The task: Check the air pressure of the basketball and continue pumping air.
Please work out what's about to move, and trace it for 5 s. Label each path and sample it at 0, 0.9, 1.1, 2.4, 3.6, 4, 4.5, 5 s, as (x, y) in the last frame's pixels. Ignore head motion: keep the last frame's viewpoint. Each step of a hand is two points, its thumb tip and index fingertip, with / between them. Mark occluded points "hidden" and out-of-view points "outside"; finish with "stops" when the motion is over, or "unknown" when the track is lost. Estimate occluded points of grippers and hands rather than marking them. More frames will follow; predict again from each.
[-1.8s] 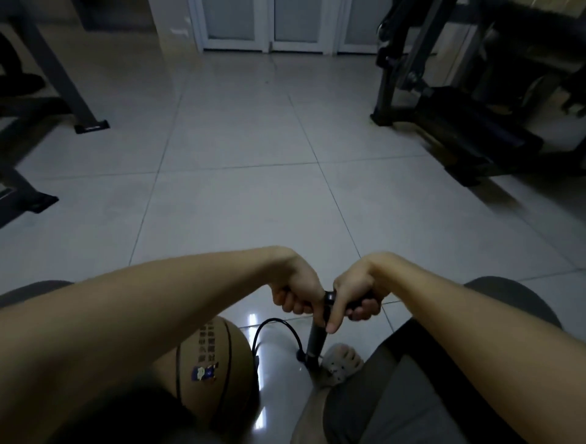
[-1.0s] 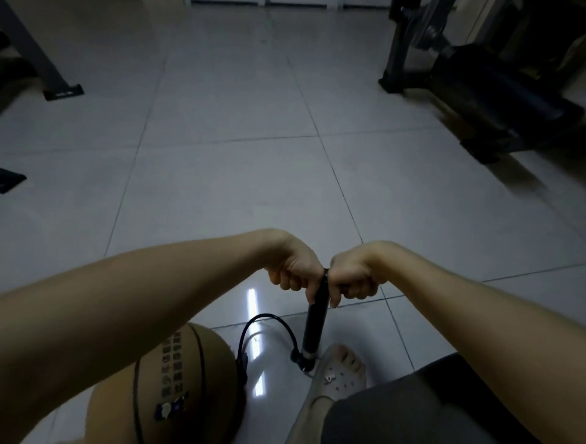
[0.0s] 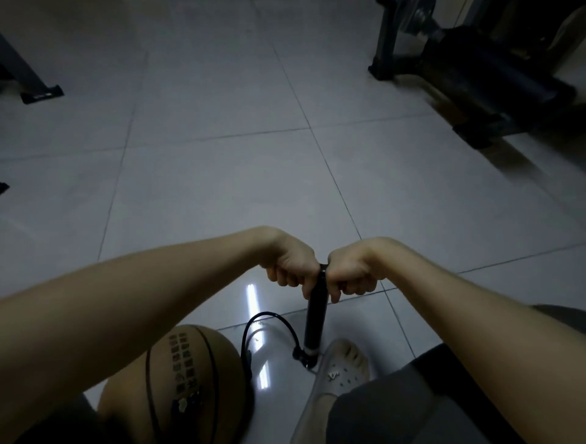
black hand air pump with hose: (316, 314) (322, 307) (316, 317) (316, 321) (318, 327) (326, 296) (311, 325) (320, 279)
left hand: (298, 296)/(301, 279) (300, 281)/(303, 264) (298, 297)/(299, 287) (301, 307)/(300, 294) (305, 308)/(304, 291) (309, 257)/(312, 228) (294, 314)/(293, 310) (299, 229)/(298, 194)
right hand: (342, 298)/(339, 290) (350, 287)/(350, 276) (342, 299)/(340, 296) (339, 308)/(339, 304) (343, 308)/(346, 306) (359, 262)/(364, 243) (333, 313)/(332, 314) (346, 230)/(353, 208)

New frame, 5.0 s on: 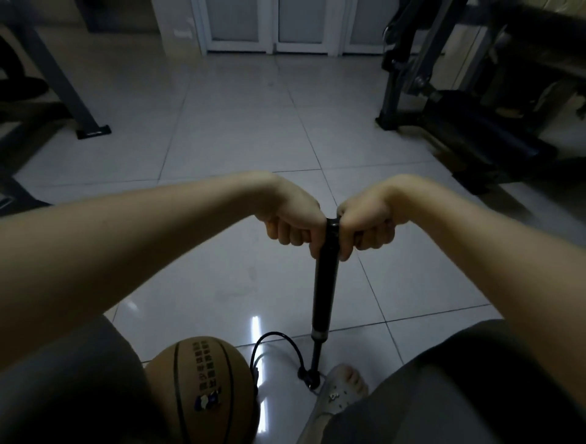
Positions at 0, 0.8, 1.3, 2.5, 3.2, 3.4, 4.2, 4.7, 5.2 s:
black hand air pump with hose: (324, 293) (320, 338) (325, 312) (325, 314) (321, 325) (329, 294) (322, 346) (328, 308) (316, 337)
left hand: (310, 253)/(310, 226) (307, 325)/(306, 312) (310, 285)/(313, 270) (314, 293)/(315, 275) (309, 304)/(306, 292) (316, 259)/(315, 232) (310, 332)/(308, 330) (312, 274)/(315, 251) (303, 325)/(303, 324)
right hand: (346, 256)/(351, 239) (341, 326)/(343, 322) (351, 291)/(352, 282) (350, 297)/(348, 289) (340, 305)/(343, 296) (350, 262)/(358, 242) (342, 332)/(343, 333) (356, 279)/(358, 267) (334, 327)/(335, 326)

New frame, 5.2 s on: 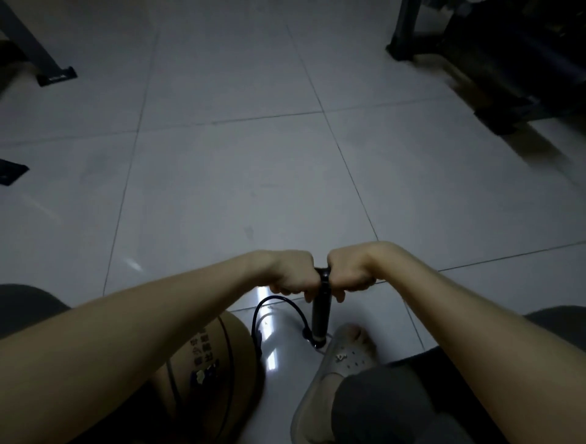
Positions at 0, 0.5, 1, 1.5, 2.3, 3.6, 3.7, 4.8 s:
black hand air pump with hose: (321, 308) (336, 279) (328, 300) (330, 304) (325, 312) (327, 304) (330, 299) (330, 306)
left hand: (306, 296)/(305, 296) (318, 242)/(317, 220) (314, 278)/(313, 275) (318, 286)/(311, 263) (314, 303)/(313, 296) (313, 291)/(313, 279) (313, 278)/(314, 256) (320, 294)/(319, 284)
right hand: (342, 296)/(342, 295) (364, 244)/(373, 227) (352, 277)/(354, 281) (355, 285)/(362, 272) (349, 301)/(351, 302) (350, 288)/(354, 287) (354, 277)/(359, 268) (355, 293)/(359, 292)

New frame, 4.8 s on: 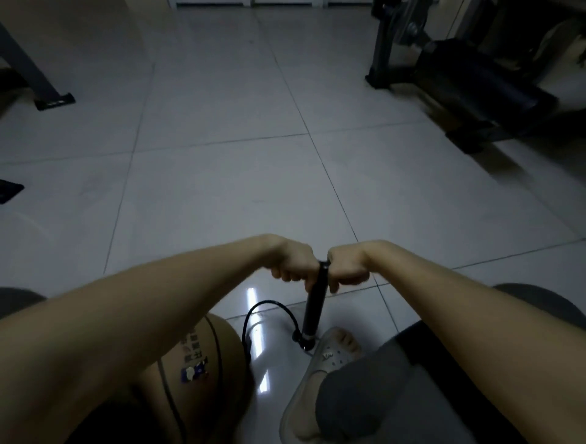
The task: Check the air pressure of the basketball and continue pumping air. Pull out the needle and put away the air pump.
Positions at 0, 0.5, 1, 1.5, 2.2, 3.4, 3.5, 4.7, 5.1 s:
black hand air pump with hose: (315, 304) (311, 322) (306, 312) (306, 312) (306, 312) (306, 312) (306, 312) (312, 315) (311, 316)
brown basketball: (193, 375) (193, 375) (186, 381) (184, 369) (168, 373) (174, 302) (177, 298) (173, 295) (170, 293)
left hand: (305, 291)/(304, 281) (285, 293)/(289, 291) (163, 383)/(162, 338) (156, 359)/(155, 330) (155, 330)/(134, 329) (212, 270)/(209, 244) (219, 265)/(216, 248) (225, 264)/(220, 257) (227, 274)/(209, 256)
right hand: (337, 290)/(340, 289) (305, 313)/(313, 285) (180, 388)/(191, 344) (167, 358)/(188, 326) (166, 314)/(183, 353) (240, 268)/(239, 261) (243, 263)/(242, 266) (242, 253)/(236, 254) (227, 253)/(233, 253)

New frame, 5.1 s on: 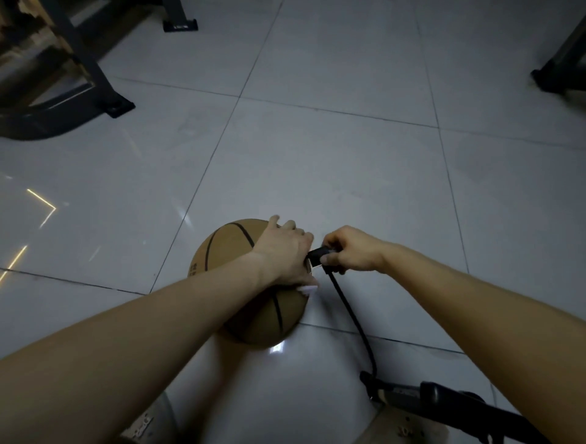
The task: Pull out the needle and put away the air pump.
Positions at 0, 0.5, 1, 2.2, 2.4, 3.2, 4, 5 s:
black hand air pump with hose: (428, 401) (421, 399) (421, 399) (421, 399) (421, 399) (421, 397) outside outside
thin metal inflation needle: hidden hidden hidden (323, 257) (338, 265) (432, 309) (475, 295) (453, 281)
left hand: (319, 284)/(302, 252) (319, 282)/(299, 248) (316, 291)/(303, 252) (306, 276)/(295, 226) (282, 298)/(283, 225) (381, 317)/(367, 314) (431, 312)/(430, 322) (437, 278)/(454, 284)
right hand: (325, 258)/(331, 260) (306, 255)/(312, 261) (306, 256)/(310, 273) (327, 264)/(329, 272) (343, 281)/(344, 288) (439, 321)/(439, 333) (478, 305)/(479, 313) (462, 285)/(457, 299)

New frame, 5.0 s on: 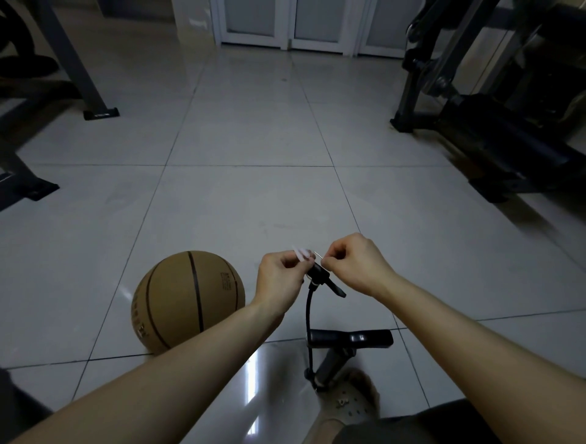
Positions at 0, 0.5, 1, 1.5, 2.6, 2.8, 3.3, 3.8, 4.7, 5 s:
black hand air pump with hose: (335, 359) (335, 356) (335, 358) (338, 358) (338, 361) (339, 363) (340, 364) (338, 365) (332, 364) (290, 354)
thin metal inflation needle: (320, 256) (320, 256) (324, 263) hidden hidden hidden (325, 253) (318, 248) (325, 244) (311, 216)
left hand: (311, 258)/(318, 257) (314, 255)/(317, 257) (318, 261)/(320, 270) (321, 261)/(319, 270) (330, 267)/(333, 269) (330, 267)/(330, 268) (328, 266)/(327, 260) (320, 258)/(320, 260) (329, 256)/(328, 259) (315, 229)/(312, 232)
right hand: (326, 258)/(324, 267) (328, 261)/(326, 269) (328, 267)/(326, 269) (323, 260)/(326, 266) (322, 254)/(329, 262) (323, 253)/(325, 260) (325, 256)/(329, 260) (335, 272)/(338, 269) (345, 279)/(346, 292) (349, 271)/(335, 279)

